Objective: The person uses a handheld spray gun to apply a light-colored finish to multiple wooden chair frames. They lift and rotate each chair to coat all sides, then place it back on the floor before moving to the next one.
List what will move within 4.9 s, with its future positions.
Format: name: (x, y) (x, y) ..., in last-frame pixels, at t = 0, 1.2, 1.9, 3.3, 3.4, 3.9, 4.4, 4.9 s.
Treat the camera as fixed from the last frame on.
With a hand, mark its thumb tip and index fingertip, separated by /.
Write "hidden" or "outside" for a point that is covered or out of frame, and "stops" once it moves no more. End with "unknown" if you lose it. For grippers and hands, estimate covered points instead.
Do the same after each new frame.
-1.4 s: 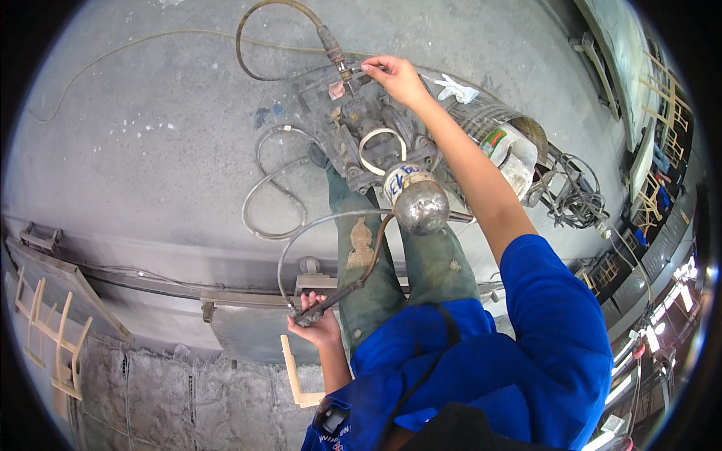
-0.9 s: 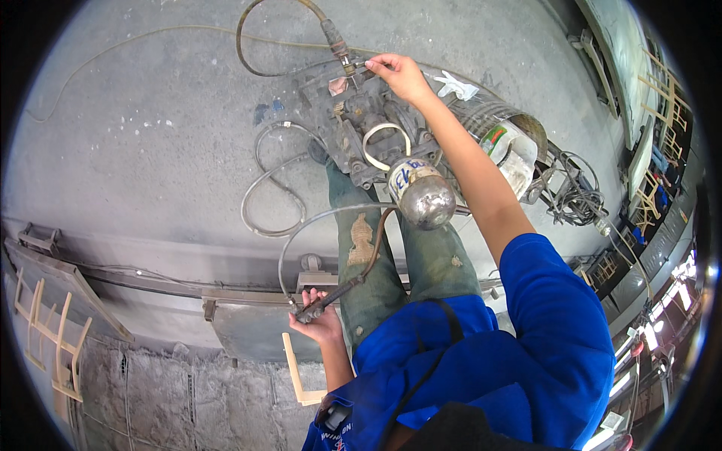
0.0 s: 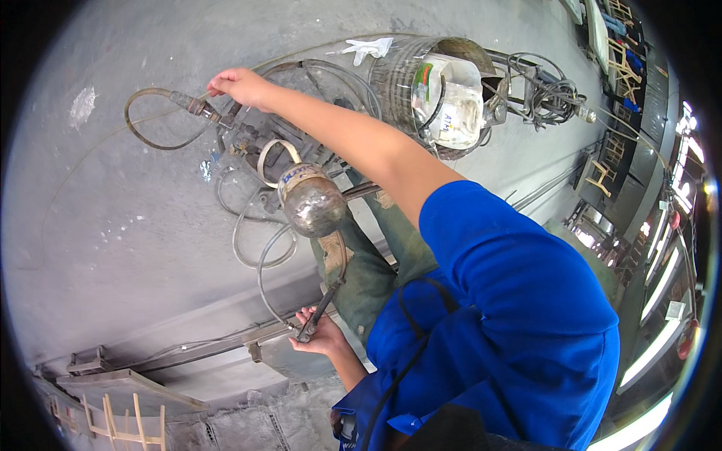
metal spray gun: (310, 325) (308, 311) (322, 304) (332, 285) (309, 274) (434, 164) (418, 183) (423, 167)
taped gray and brown hose bundle: (350, 194) (353, 171) (398, 164) (403, 213) (451, 256) (467, 298) (471, 294) (476, 286)
paint pump with metal canister: (276, 163) (276, 163) (276, 163) (276, 163) (276, 163) (274, 151) (297, 130) (350, 93)
gray suction hose: (435, 110) (442, 90) (393, 117) stops
left hand: (288, 340)/(298, 313) (287, 329)/(296, 299) (299, 319)/(310, 289) (318, 297)/(322, 275) (301, 293)/(308, 280) (203, 178)/(226, 161) (234, 148)/(266, 122) (306, 116)/(321, 87)
right hand: (209, 86)/(207, 93) (445, 83)/(438, 89) (414, 112)/(408, 123) (452, 207)/(459, 225) (473, 253)/(476, 257) (481, 302)/(483, 290) (482, 299)/(487, 292) (489, 291)/(490, 287)

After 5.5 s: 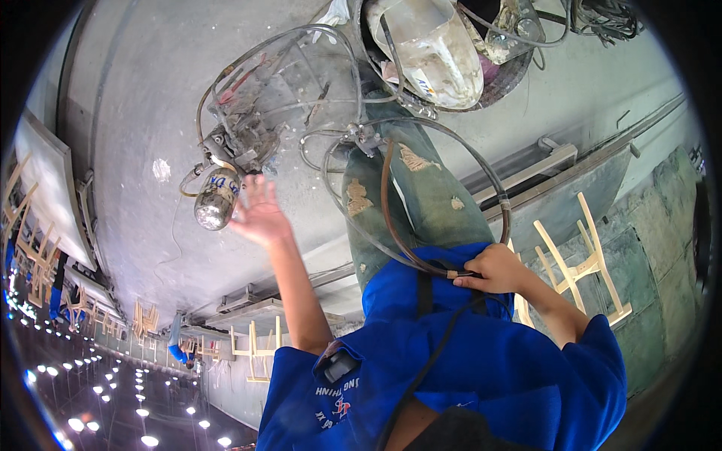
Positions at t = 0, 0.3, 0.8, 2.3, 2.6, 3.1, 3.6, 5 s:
metal spray gun: (363, 138) (354, 127) hidden (408, 209) (464, 282) (495, 196) (477, 307) (509, 400)
taped gray and brown hose bundle: (451, 274) (453, 272) (446, 276) (449, 290) (532, 330) (490, 348) (424, 343) (547, 362)
gray suction hose: (396, 59) (395, 67) (401, 35) (407, 55) (407, 55) hidden hidden hidden
left hand: (227, 214)/(236, 187) (400, 92)/(384, 79) (406, 38)/(401, 37) (337, 209)/(336, 190) (451, 343)/(449, 328) (430, 410)/(433, 399) (458, 313)/(464, 306) (578, 305)/(573, 298)
right hand: (457, 285)/(482, 277) (456, 281)/(479, 277) (451, 284)/(471, 281) (462, 298)/(439, 312) (513, 334)/(507, 341) (483, 198)/(494, 190) (481, 316)/(479, 302) (506, 408)/(508, 398)

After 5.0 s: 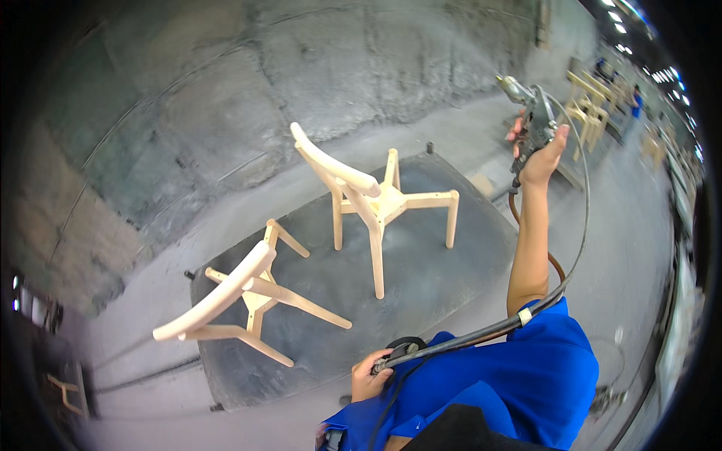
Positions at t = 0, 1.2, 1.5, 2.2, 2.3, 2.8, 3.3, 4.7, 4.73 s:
metal spray gun: (535, 118) (593, 215) (485, 283) (338, 284) (328, 275) (366, 313) (329, 362) (259, 341) (262, 345)
taped gray and brown hose bundle: (525, 317) (399, 414) (389, 431) (361, 391) (362, 385) (393, 394) (337, 430) (287, 422) (290, 425)
light wooden chair frame: (257, 295) (257, 295) (256, 295) (248, 329) (248, 330) (240, 313) (219, 274) (208, 304) (208, 304)
left hand: (395, 368)/(387, 351) (317, 386)/(318, 368) (212, 326)/(178, 313) (174, 347)/(146, 327) (160, 335)/(134, 310) (153, 287)/(122, 276) (236, 359)/(232, 360) (226, 354)/(222, 356) (226, 354)/(222, 356)
right hand: (566, 124)/(521, 110) (640, 253)/(578, 176) (523, 298)/(475, 265) (345, 279)/(339, 272) (336, 265)/(327, 263) (368, 305)/(365, 306) (319, 359)/(325, 353) (253, 340)/(259, 336) (257, 344)/(264, 341)

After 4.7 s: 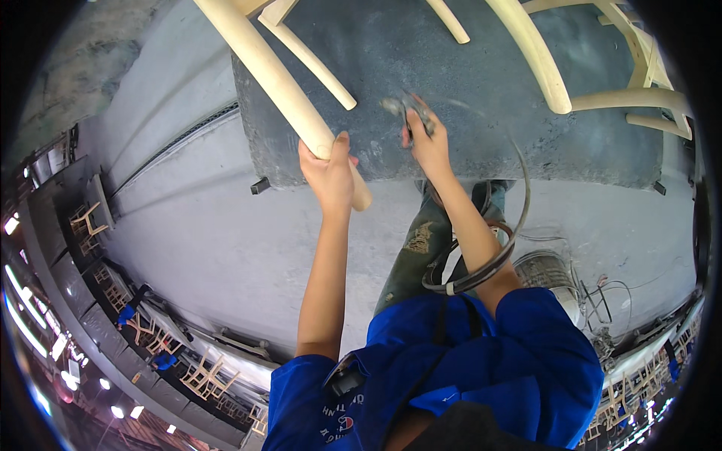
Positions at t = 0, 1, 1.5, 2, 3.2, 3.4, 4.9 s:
metal spray gun: (411, 112) (472, 157) (474, 156) (467, 142) (408, 132) (422, 154) (462, 115)
taped gray and brown hose bundle: (450, 289) (484, 296) (486, 299) (486, 296) (468, 323) (475, 327) (481, 312)
light wooden chair frame: (276, 23) (287, 74) (294, 87) (292, 89) (233, 84) (225, 66) (207, 43)
left hand: (344, 133)/(328, 133) (344, 131)/(329, 134) (350, 141)/(336, 145) (354, 151)/(338, 153) (322, 174)/(305, 170) (310, 167)/(294, 165) (247, 144)/(245, 151)
right hand: (407, 111)/(410, 101) (461, 160)/(470, 160) (466, 163)/(470, 163) (460, 147)/(465, 148) (402, 141)/(404, 146) (410, 158)/(415, 155) (469, 110)/(448, 122)

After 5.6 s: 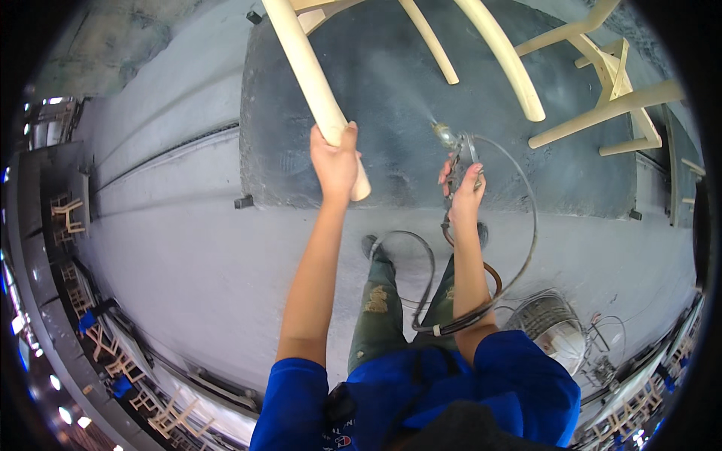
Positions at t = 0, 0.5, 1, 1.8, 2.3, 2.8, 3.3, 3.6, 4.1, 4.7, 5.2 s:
metal spray gun: (460, 156) (459, 108) (499, 150) (660, 188) hidden hidden (564, 311) (570, 332) (572, 331) (589, 277) (593, 258)
taped gray and brown hose bundle: (437, 330) (400, 299) (416, 339) (483, 450) outside (537, 427) (518, 382) (514, 385) (523, 381) (525, 355) (574, 350)
light wooden chair frame: (316, 14) outside outside (377, 28) (375, 37) (416, 94) (451, 73) stops
left hand: (354, 123)/(341, 126) (361, 128)/(345, 126) (365, 141)/(350, 139) (391, 201)/(369, 197) (399, 207)/(378, 204) (388, 190)/(365, 167) (544, 324)/(554, 307) (568, 352)/(582, 340) (577, 343)/(585, 334) (505, 342)/(498, 338) (549, 355)/(536, 352)
right hand: (480, 162)/(450, 154) (473, 112)/(443, 110) (509, 180)/(482, 147) (689, 292)/(617, 142) unknown

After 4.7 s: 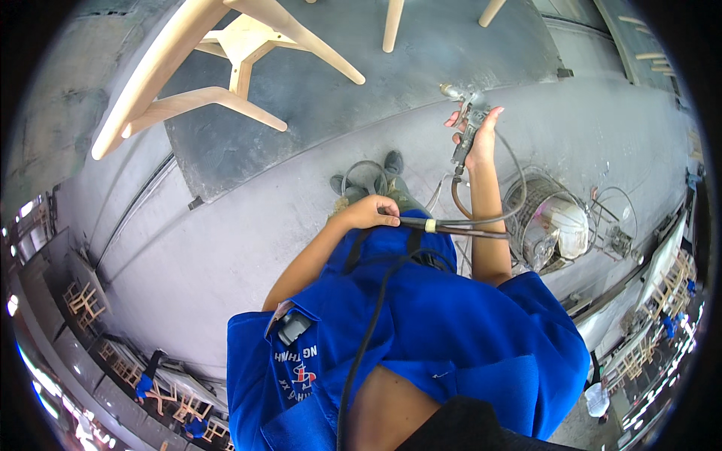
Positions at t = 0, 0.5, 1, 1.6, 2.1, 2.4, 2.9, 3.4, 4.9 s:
metal spray gun: (469, 117) (454, 95) (409, 118) (331, 167) (162, 290) (111, 275) (367, 244) (358, 197) (418, 88)
taped gray and brown hose bundle: (430, 225) (480, 198) (428, 237) (343, 248) (255, 353) (269, 377) (325, 308) (345, 274) (404, 182)
light wooden chair frame: (248, 39) (248, 39) (248, 39) (248, 39) (248, 39) (248, 39) (243, 48) (235, 132) (246, 44)
left hand: (399, 218)/(398, 218) (427, 208)/(420, 213) (378, 251)/(373, 254) (282, 267)/(287, 271) (255, 314)/(271, 306) (265, 336)/(283, 322) (106, 151)/(109, 129) (228, 281)/(199, 265) (346, 218)/(342, 220)
right hand: (501, 109)/(461, 108) (490, 87)/(446, 93) (456, 119)/(390, 116) (354, 147)/(327, 157) (154, 365)/(168, 251) (54, 340)/(137, 223) (379, 259)/(369, 234) (367, 202)/(357, 200) (437, 74)/(414, 86)

